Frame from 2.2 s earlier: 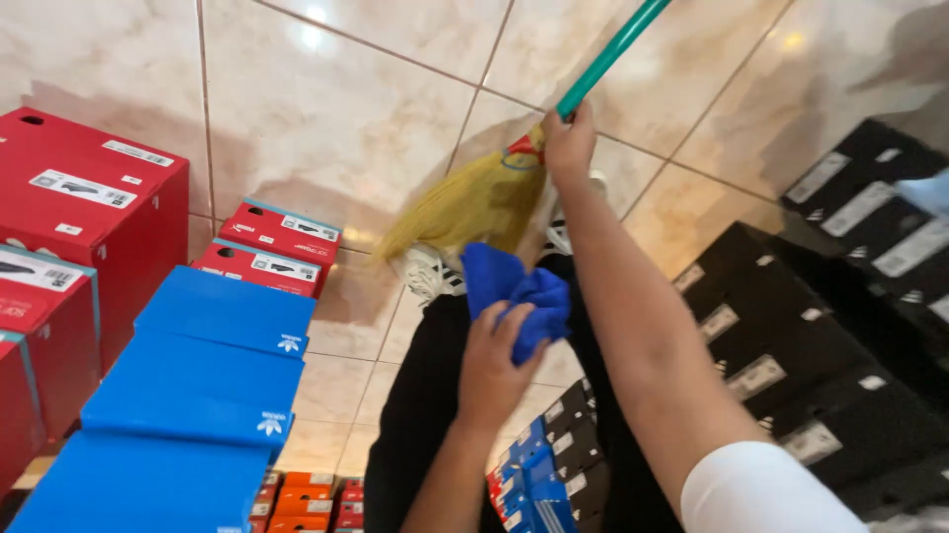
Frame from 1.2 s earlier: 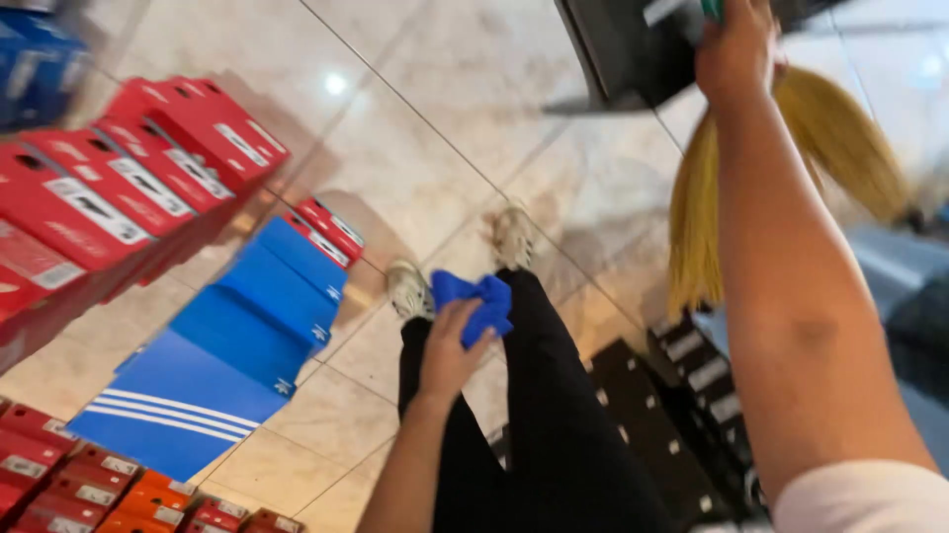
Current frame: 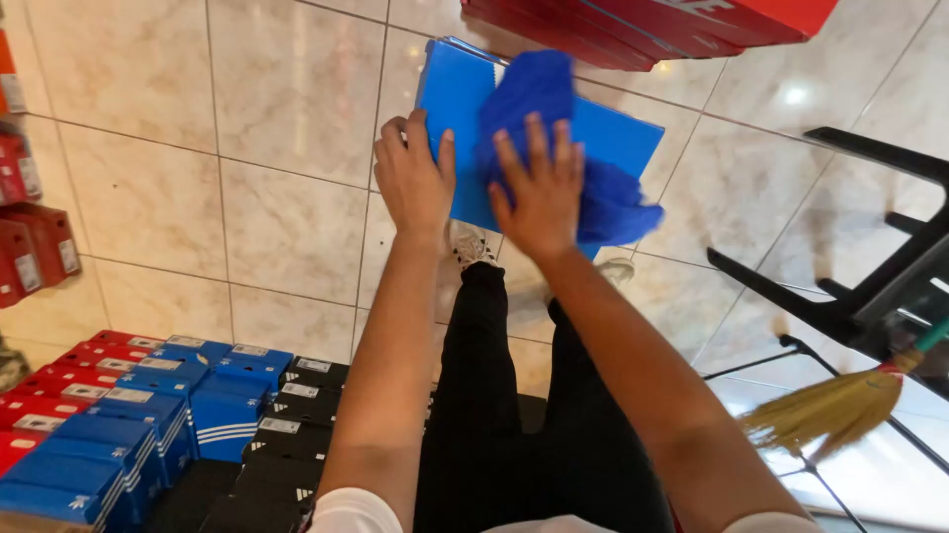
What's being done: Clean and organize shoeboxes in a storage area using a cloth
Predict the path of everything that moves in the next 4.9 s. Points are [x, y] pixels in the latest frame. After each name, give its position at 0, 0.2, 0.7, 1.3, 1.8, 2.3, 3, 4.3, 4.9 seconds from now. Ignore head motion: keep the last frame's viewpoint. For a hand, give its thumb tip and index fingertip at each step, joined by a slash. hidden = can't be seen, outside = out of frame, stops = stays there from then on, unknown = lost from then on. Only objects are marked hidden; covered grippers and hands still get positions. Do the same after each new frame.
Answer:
blue cleaning cloth: [564, 155] [556, 187] [560, 152] [562, 79] [621, 126] [601, 224] [374, 257] [395, 177] [385, 204]
blue Adidas shoebox with white stripes: [526, 155] [526, 155] [526, 155] [528, 148] [512, 151] [504, 150] [535, 141] [528, 148] [528, 159]
left hand: [454, 131]/[425, 104] [443, 122]/[433, 77] [440, 118]/[438, 74] [477, 125]/[440, 77] [463, 119]/[438, 77] [460, 119]/[431, 75] [457, 129]/[434, 74] [387, 163]/[396, 165] [380, 180]/[398, 194]
right hand: [488, 188]/[488, 140] [482, 219]/[474, 179] [485, 180]/[482, 130] [440, 23]/[452, 27] [573, 165]/[601, 122] [617, 221]/[624, 213] [429, 253]/[422, 240] [514, 99]/[567, 66] [555, 93]/[582, 43]

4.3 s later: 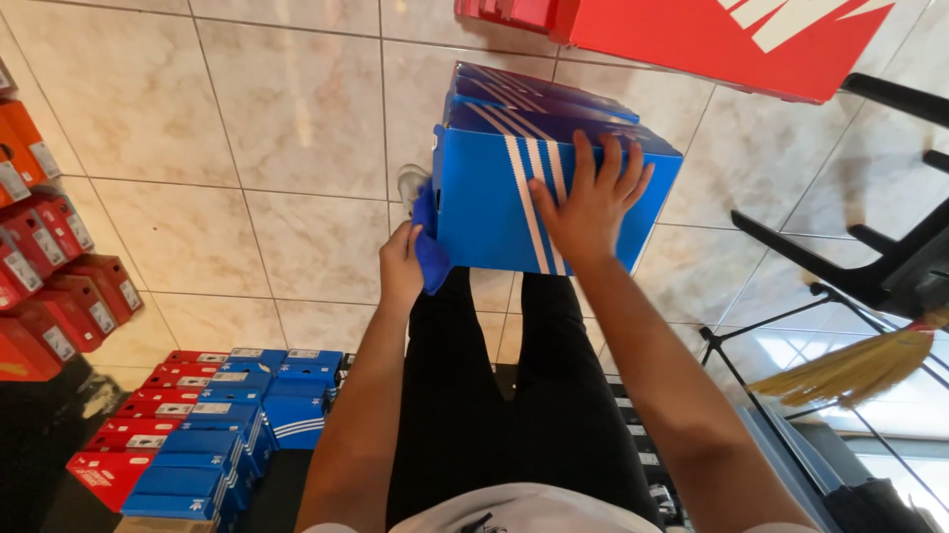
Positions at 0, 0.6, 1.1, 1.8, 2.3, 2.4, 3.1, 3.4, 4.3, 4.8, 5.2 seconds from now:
blue cleaning cloth: [429, 240] [424, 268] [437, 287] [438, 305] [451, 248] [479, 234] [520, 88] [640, 125] [666, 175] [336, 353] [453, 255]
blue Adidas shoebox with white stripes: [549, 195] [548, 204] [543, 200] [556, 216] [562, 174] [562, 170] [566, 170] [537, 169] [523, 168] [527, 211] [533, 188]
left hand: [419, 229]/[427, 227] [417, 252]/[432, 252] [424, 259]/[420, 246] [440, 280]/[412, 238] [439, 249]/[407, 179] [482, 257]/[410, 181] [507, 46]/[478, 22] [647, 155]/[639, 99] [596, 161]/[598, 157] [336, 308]/[363, 331] [453, 239]/[430, 198]
right hand: [533, 175]/[581, 136] [571, 163]/[593, 111] [623, 244]/[629, 243] [689, 247]/[673, 231] [720, 173]/[730, 139] [712, 158]/[696, 145] [688, 141]/[671, 147] [681, 147]/[666, 153] [647, 145]/[639, 136] [657, 199]/[653, 176] [582, 235]/[613, 200]

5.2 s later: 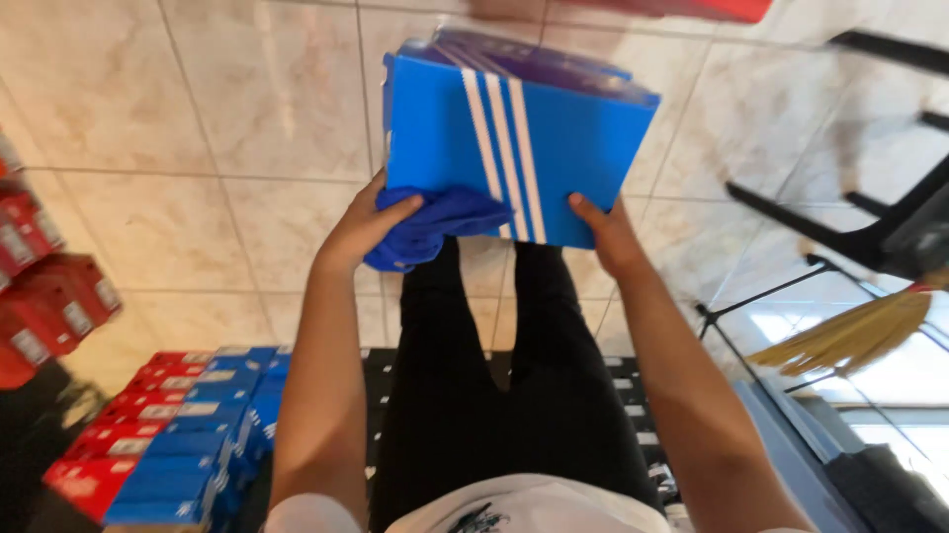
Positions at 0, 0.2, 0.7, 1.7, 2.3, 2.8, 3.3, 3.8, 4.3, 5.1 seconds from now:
blue cleaning cloth: [430, 225] [432, 241] [396, 357] [260, 432] [267, 428] [275, 417] [238, 456] outside outside [347, 472]
blue Adidas shoebox with white stripes: [512, 151] [513, 158] [413, 242] [242, 429] [268, 438] [279, 432] [277, 441] [277, 441] [277, 441] hidden
left hand: [428, 206]/[402, 165] [427, 221]/[407, 186] [365, 351]/[346, 317] [258, 447]/[288, 435] [269, 439]/[296, 428] [286, 419]/[303, 423] [241, 483]/[252, 468] outside outside [329, 445]/[368, 458]
right hand: [565, 197]/[596, 160] [582, 203]/[614, 161] [488, 253]/[483, 174] [243, 401]/[222, 387] [263, 426]/[254, 417] [269, 439]/[267, 433] [232, 446]/[237, 433] outside outside [321, 517]/[385, 427]

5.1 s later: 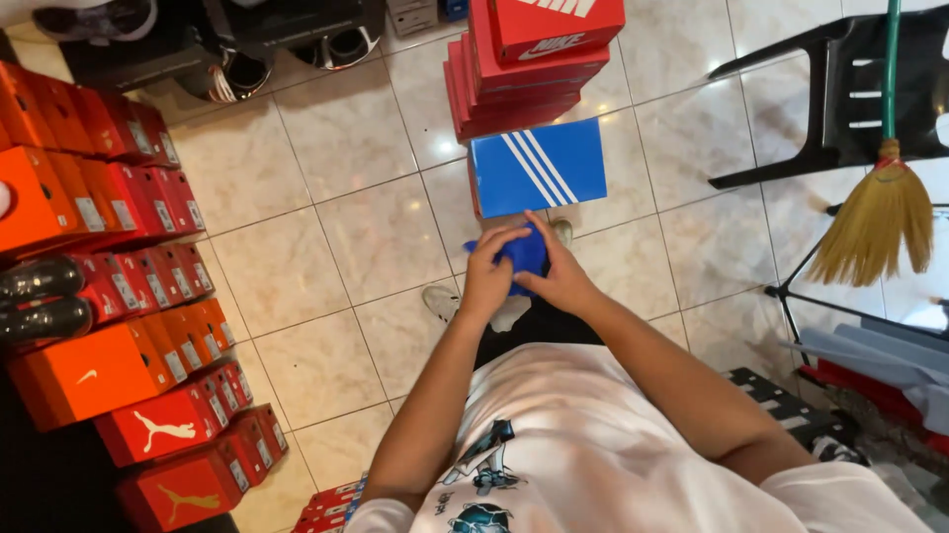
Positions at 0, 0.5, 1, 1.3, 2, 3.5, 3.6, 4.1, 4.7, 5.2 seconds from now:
blue cleaning cloth: [516, 252] [552, 214] [571, 160] [565, 174] [583, 161] [522, 123] [560, 125] [609, 178] [468, 215] [485, 193]
left hand: [503, 259]/[523, 228] [527, 200]/[527, 179] [494, 169]/[470, 161] [489, 165]/[470, 156] [489, 168]/[473, 156] [486, 175]/[466, 164] [487, 171]/[468, 159] [487, 177]/[466, 165] [490, 175]/[468, 166] [479, 186]/[474, 190]
right hand: [511, 279]/[525, 211] [567, 214]/[565, 174] [528, 178]/[532, 141] [535, 197]/[520, 170] [551, 178]/[541, 153] [506, 136]/[504, 124] [539, 148]/[537, 138] [603, 179]/[606, 174] [487, 223]/[481, 228] [496, 195]/[495, 198]

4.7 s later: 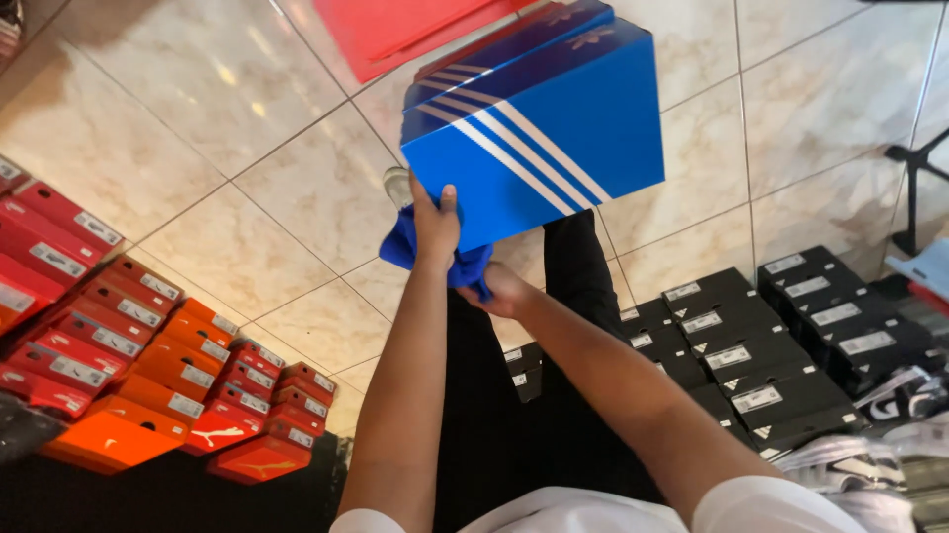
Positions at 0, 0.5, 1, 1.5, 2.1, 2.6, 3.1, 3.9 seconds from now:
blue cleaning cloth: [433, 252] [450, 226] [436, 161] [403, 209] [343, 209] [494, 189] [687, 124] [530, 108]
blue Adidas shoebox with white stripes: [534, 136] [534, 140] [548, 133] [526, 144] [529, 149] [561, 140] [622, 136] [596, 123]
left hand: [452, 184]/[410, 165] [436, 234]/[432, 213] [394, 157]/[418, 136] [397, 162]/[428, 174] [392, 190]/[411, 188] [554, 236]/[548, 231] [487, 136]/[512, 71] [427, 121]/[439, 55]
right hand: [464, 260]/[458, 266] [469, 227]/[468, 227] [622, 96]/[695, 62] [633, 116]/[644, 110] [772, 105]/[743, 104] [563, 279]/[642, 177] [709, 124]/[731, 80] [452, 111]/[462, 88]

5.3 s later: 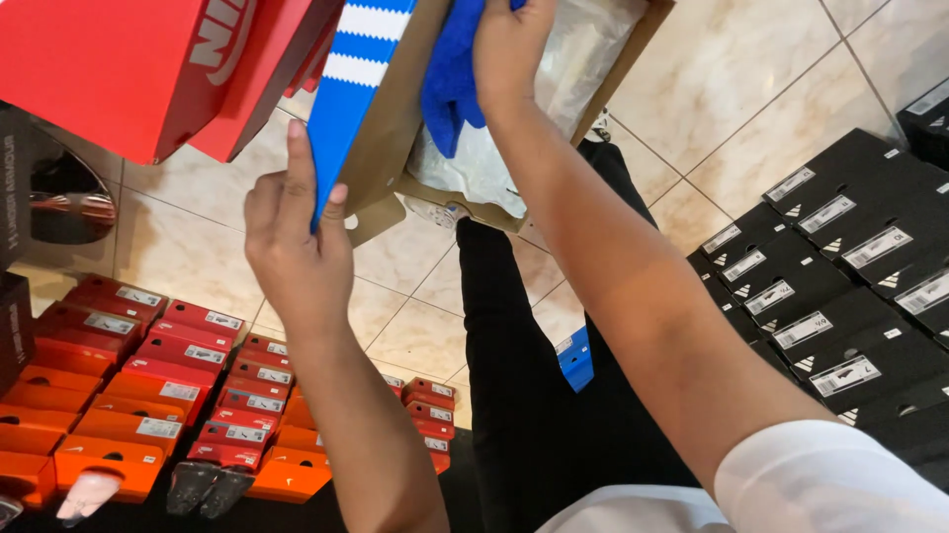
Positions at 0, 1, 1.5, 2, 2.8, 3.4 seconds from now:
blue cleaning cloth: [457, 67] [586, 171] [682, 251] outside outside [534, 513]
blue Adidas shoebox with white stripes: [482, 96] [523, 98] [561, 197] outside outside [590, 502]
left hand: [337, 184]/[295, 127] [487, 119]/[426, 70] [511, 296]/[445, 221] outside outside [608, 515]/[607, 488]
right hand: outside [554, 136]/[563, 92] [631, 234]/[631, 160] outside/[503, 425] outside [540, 522]/[529, 496]

